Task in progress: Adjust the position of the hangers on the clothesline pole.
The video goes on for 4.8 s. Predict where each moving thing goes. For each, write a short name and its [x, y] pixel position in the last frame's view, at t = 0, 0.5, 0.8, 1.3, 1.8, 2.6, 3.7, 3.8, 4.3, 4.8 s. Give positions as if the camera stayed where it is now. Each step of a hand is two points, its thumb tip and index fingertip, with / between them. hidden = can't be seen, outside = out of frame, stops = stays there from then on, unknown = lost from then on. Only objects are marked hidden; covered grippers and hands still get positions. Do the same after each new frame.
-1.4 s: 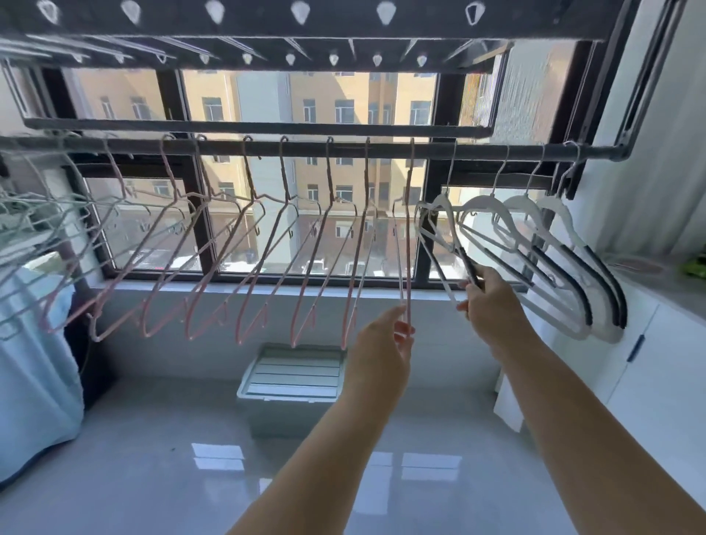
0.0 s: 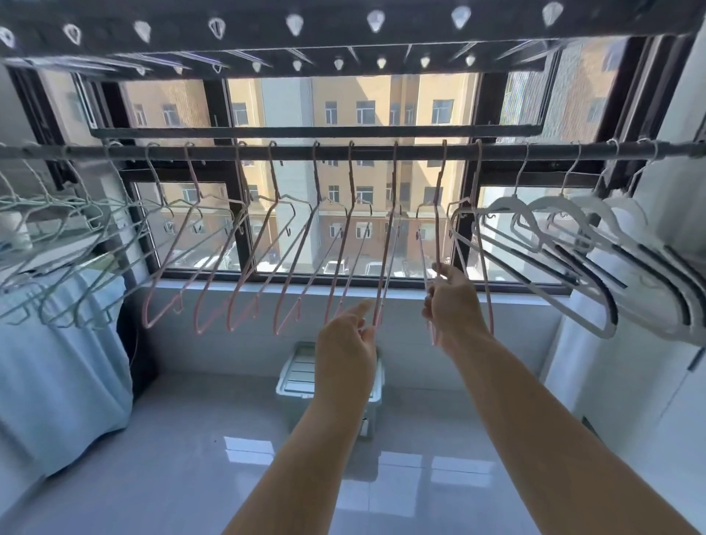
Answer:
pink wire hanger: [263, 259] [263, 259] [263, 259] [256, 245] [263, 252] stops
pink wire hanger: [229, 259] [229, 259] [229, 259] [229, 259] [227, 236] [208, 232] [204, 251] stops
pink wire hanger: [182, 259] [182, 259] [182, 259] [182, 259] [182, 259] [184, 231] [175, 248] stops
green wire hanger: hidden [141, 256] [141, 256] [141, 256] [141, 256] [141, 256] [134, 249] [147, 249] [172, 250] [156, 251]
left hand: [371, 323]/[365, 293] [338, 321]/[334, 286] [253, 319]/[246, 279] [229, 294]/[222, 264] [221, 252]/[207, 230] [200, 259]/[210, 260] [77, 276]/[78, 255] [88, 294]/[95, 274] [95, 308]/[101, 299] [88, 302]/[102, 283]
right hand: [438, 279]/[430, 265] [406, 281]/[446, 253] [283, 302]/[306, 262] [281, 274]/[302, 257] [283, 266]/[293, 242] [262, 254]/[295, 236] [84, 255]/[106, 233] [90, 257]/[116, 240] [126, 281]/[144, 248] [125, 276]/[141, 247]

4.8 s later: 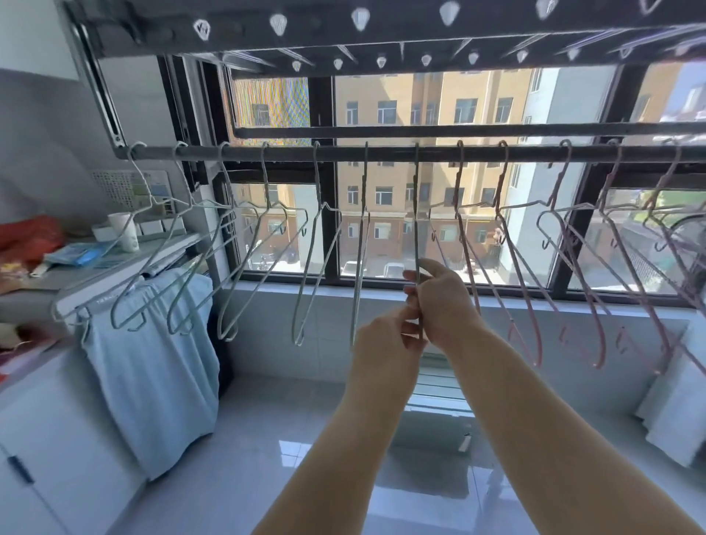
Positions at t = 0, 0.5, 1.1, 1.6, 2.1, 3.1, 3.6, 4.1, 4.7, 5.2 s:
green wire hanger: [418, 265] [401, 266] stops
green wire hanger: [362, 265] [361, 255] [357, 254] [357, 256] [341, 262] stops
green wire hanger: [316, 265] [316, 265] [316, 265] [309, 255] [302, 250] [267, 258] stops
green wire hanger: [260, 263] [260, 263] [260, 263] [260, 263] [260, 263] [220, 251] [210, 251] [127, 249] stops
green wire hanger: [215, 263] [215, 263] [215, 263] [215, 263] [215, 263] [215, 263] [215, 263] [214, 254] [226, 247] [231, 249]
left hand: [423, 329]/[430, 306] [273, 308]/[261, 278] [292, 287]/[281, 268] [297, 284]/[308, 295] [291, 279]/[303, 267] [219, 314]/[211, 277] [226, 318]/[213, 267] [156, 280]/[161, 259] [170, 311]/[184, 310] [180, 313]/[195, 301]
right hand: [420, 296]/[414, 260] [341, 290]/[362, 259] [356, 284]/[358, 259] [334, 286]/[360, 263] [279, 271]/[301, 238] [218, 280]/[231, 257] [234, 275]/[251, 254] [180, 252]/[198, 213] [187, 283]/[187, 256] [195, 285]/[203, 257]

